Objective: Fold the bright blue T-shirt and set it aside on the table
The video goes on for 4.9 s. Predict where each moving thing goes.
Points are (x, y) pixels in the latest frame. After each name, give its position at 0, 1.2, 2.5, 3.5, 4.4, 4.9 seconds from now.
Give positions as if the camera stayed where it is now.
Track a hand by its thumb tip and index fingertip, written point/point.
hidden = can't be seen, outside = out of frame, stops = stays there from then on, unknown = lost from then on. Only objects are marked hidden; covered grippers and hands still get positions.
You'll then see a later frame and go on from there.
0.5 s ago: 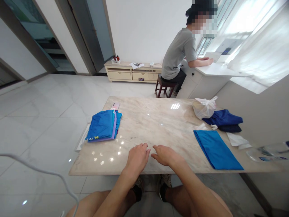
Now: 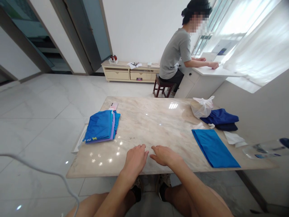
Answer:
bright blue printed T-shirt: (99, 127) (97, 126) (131, 131) (148, 143) (150, 132) (146, 139)
left hand: (146, 151)/(145, 151) (112, 137)/(109, 128) (119, 125)/(121, 126) (147, 132)/(147, 134) (122, 123)/(120, 125) (137, 130)/(134, 134)
right hand: (151, 155)/(153, 150) (153, 154)/(152, 149) (149, 142)/(144, 128) (149, 129)/(148, 132) (177, 116)/(173, 119) (161, 134)/(161, 130)

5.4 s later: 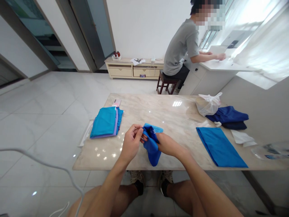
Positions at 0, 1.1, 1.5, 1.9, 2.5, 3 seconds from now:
bright blue printed T-shirt: (152, 142) (160, 141) (156, 158) (146, 133) (144, 131) (146, 130)
left hand: (146, 128)/(143, 130) (135, 140)/(137, 141) (144, 146)/(139, 154) (135, 124)/(136, 128) (144, 125)/(143, 123) (138, 127)/(136, 123)
right hand: (153, 142)/(150, 143) (169, 122)/(170, 125) (173, 144)/(174, 145) (163, 126)/(160, 126) (153, 132)/(150, 133) (154, 121)/(152, 121)

